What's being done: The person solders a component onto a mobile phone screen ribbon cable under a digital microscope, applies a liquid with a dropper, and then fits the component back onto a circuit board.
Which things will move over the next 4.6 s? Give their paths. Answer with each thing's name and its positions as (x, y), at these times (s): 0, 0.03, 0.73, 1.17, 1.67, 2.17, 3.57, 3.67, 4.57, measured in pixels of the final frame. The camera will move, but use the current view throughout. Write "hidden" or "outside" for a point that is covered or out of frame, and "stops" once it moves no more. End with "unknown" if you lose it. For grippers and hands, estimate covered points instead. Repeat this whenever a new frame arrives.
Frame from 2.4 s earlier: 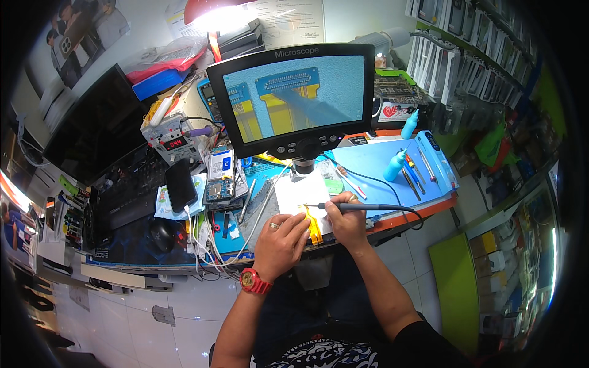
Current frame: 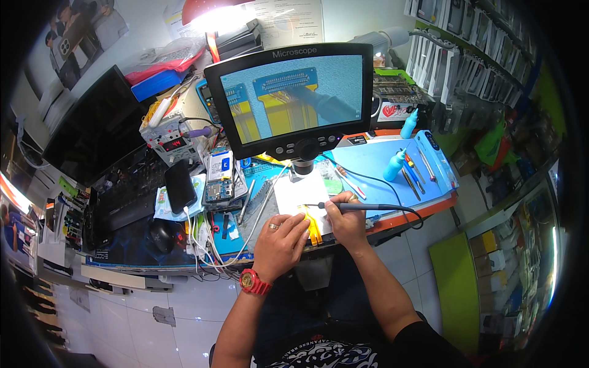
yellow phone screen ribbon cable: (313, 227) (313, 227) (313, 227) (313, 227) (313, 227) hidden hidden hidden (292, 221)

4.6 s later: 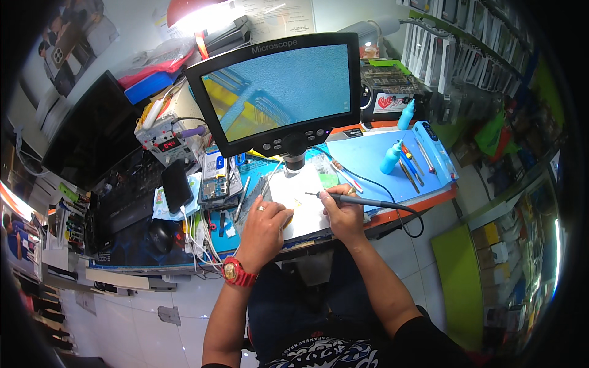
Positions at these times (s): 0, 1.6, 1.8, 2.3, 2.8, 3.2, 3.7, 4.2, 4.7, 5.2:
dark-handled soldering iron: (355, 201) (354, 189) stops

